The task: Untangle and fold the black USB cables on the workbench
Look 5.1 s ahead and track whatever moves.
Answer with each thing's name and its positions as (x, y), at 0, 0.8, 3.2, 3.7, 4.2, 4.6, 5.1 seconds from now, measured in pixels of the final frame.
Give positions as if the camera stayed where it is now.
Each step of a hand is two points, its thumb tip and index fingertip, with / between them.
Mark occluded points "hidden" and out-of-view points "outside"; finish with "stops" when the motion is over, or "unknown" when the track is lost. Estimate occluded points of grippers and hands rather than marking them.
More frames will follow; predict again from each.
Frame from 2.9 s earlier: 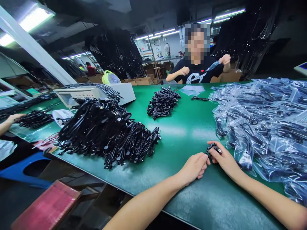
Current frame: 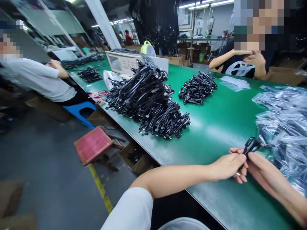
folded black USB cable: (249, 148) (216, 120) (221, 108) stops
large heap of black USB cables: (144, 80) (144, 80) (150, 90) (176, 95) (214, 130) (212, 130) (203, 132)
left hand: (245, 154)/(243, 166) (250, 178)/(250, 179) (143, 71)/(146, 77) (183, 91)/(173, 76) (227, 140)/(215, 121) (209, 136)/(202, 118) (148, 120)/(150, 117)
right hand: (245, 154)/(233, 151) (218, 124)/(216, 123) (141, 81)/(145, 91) (177, 101)/(171, 98) (219, 141)/(210, 135) (213, 137)/(209, 137) unknown

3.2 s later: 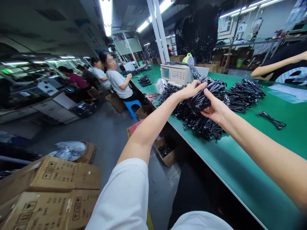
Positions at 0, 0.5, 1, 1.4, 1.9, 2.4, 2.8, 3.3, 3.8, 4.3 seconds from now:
large heap of black USB cables: (205, 96) (233, 102) (265, 140) (263, 139) (252, 139) stops
small bunch of folded black USB cables: hidden hidden hidden hidden (203, 114) outside outside outside outside outside
left hand: (207, 82)/(202, 85) (247, 99)/(233, 87) (286, 150)/(268, 130) (263, 142)/(253, 125) (200, 119)/(200, 117) outside outside outside outside outside
right hand: (204, 89)/(202, 96) (235, 107)/(229, 104) (272, 152)/(258, 144) (264, 146)/(258, 145) unknown

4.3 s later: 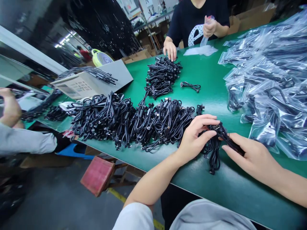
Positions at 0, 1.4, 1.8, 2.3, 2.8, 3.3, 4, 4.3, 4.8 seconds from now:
small bunch of folded black USB cables: (225, 138) (237, 132) (234, 132) (240, 137) (239, 137) (235, 141) (235, 147) (235, 150) (228, 143)
left hand: (216, 132)/(219, 125) (213, 137)/(204, 125) (211, 132)/(206, 123) (225, 139)/(216, 131) (226, 139)/(216, 132) (226, 139)/(215, 134) (219, 133)/(214, 130) (219, 132)/(213, 124) (222, 135)/(213, 127)
right hand: (224, 147)/(222, 144) (221, 138)/(226, 145) (216, 144)/(223, 147) (218, 150)/(225, 149) (218, 149)/(226, 149) (217, 153)/(221, 149) unknown

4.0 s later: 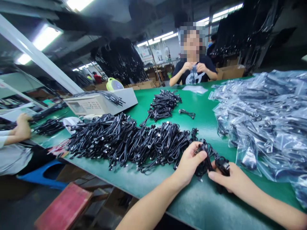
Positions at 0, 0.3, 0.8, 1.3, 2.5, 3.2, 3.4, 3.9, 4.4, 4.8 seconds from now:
small bunch of folded black USB cables: (223, 164) (222, 166) (217, 159) (217, 160) (239, 141) (233, 146) (232, 150) (230, 152) (226, 155) (222, 159)
left hand: (208, 150)/(205, 148) (208, 149)/(204, 143) (210, 151)/(204, 145) (213, 153)/(205, 147) (218, 165)/(212, 161) (205, 163)/(204, 143) (197, 151)/(201, 140) (211, 158)/(213, 157) (207, 151)/(206, 148) (216, 163)/(211, 154)

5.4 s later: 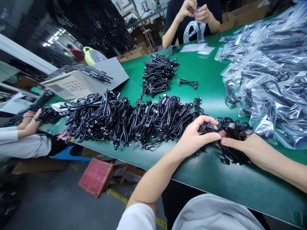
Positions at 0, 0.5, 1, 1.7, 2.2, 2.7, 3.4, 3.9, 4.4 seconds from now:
small bunch of folded black USB cables: (233, 136) (234, 135) (253, 114) (235, 130) (231, 140) (237, 134) (222, 138) (226, 140) (232, 151)
left hand: (221, 134)/(215, 124) (219, 129)/(211, 115) (236, 152)/(229, 148) (224, 133)/(226, 128) (205, 118)/(215, 124) (203, 114)/(214, 117) (201, 114)/(205, 109) (213, 127)/(216, 121) (216, 143)/(217, 138)
right hand: (219, 143)/(219, 138) (223, 135)/(219, 132) (243, 113)/(237, 110) (222, 134)/(218, 127) (215, 143)/(214, 141) (220, 133)/(215, 134) (229, 145)/(218, 142) (215, 146)/(219, 148) (217, 160)/(213, 161)

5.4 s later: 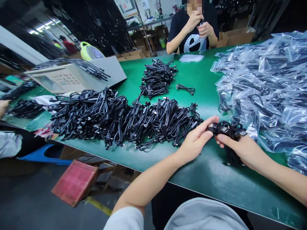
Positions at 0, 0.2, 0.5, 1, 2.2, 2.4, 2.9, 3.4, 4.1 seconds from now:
small bunch of folded black USB cables: (230, 138) (239, 127) (239, 126) (230, 143) (231, 150) (240, 133) (241, 134) (232, 148) (219, 145)
left hand: (213, 131)/(217, 117) (201, 122)/(202, 110) (212, 145)/(208, 137) (216, 135)/(213, 128) (212, 128)/(209, 120) (224, 145)/(215, 133) (233, 156)/(222, 153) (216, 132)/(222, 131) (211, 128)/(205, 113)
right hand: (215, 135)/(219, 142) (223, 127)/(224, 127) (224, 122)/(229, 123) (222, 138)/(219, 136) (222, 149)/(216, 148) (232, 134)/(225, 132) (233, 134)/(227, 130) (222, 148)/(220, 147) (218, 150)/(213, 136)

